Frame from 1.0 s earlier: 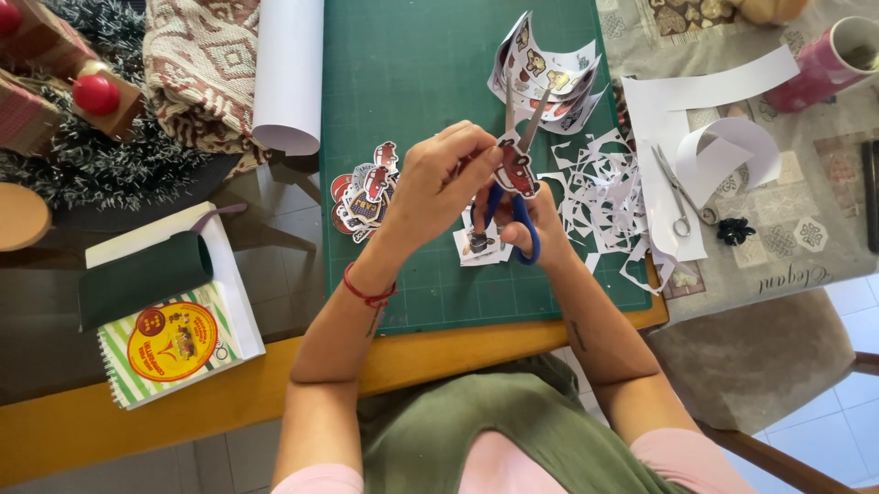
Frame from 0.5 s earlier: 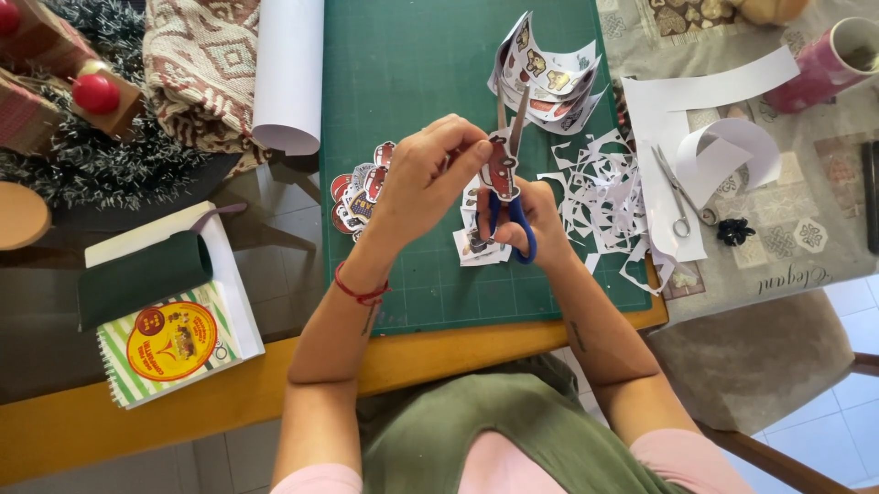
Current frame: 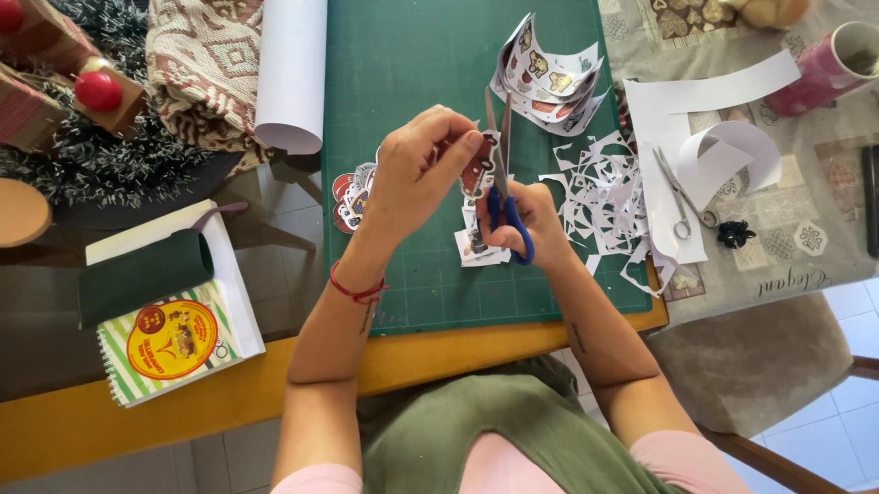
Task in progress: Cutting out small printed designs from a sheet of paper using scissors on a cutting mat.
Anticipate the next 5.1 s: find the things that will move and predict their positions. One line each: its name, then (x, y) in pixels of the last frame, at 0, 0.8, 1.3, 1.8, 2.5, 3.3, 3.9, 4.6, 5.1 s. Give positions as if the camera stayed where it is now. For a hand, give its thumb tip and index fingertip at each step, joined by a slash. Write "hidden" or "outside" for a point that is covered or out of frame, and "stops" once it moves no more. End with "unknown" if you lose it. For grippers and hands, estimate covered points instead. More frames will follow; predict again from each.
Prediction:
red car paper cutout: (479, 163) (461, 152) (471, 164) (473, 164) (472, 141) (461, 142) (467, 142) (467, 141) (472, 151)
left hand: (474, 129)/(477, 147) (464, 128)/(469, 144) (478, 135)/(479, 150) (479, 136)/(480, 149) (482, 137)/(480, 148) (472, 138)/(471, 146) (483, 140)/(487, 148) (483, 139)/(475, 170) (487, 152)/(475, 176)

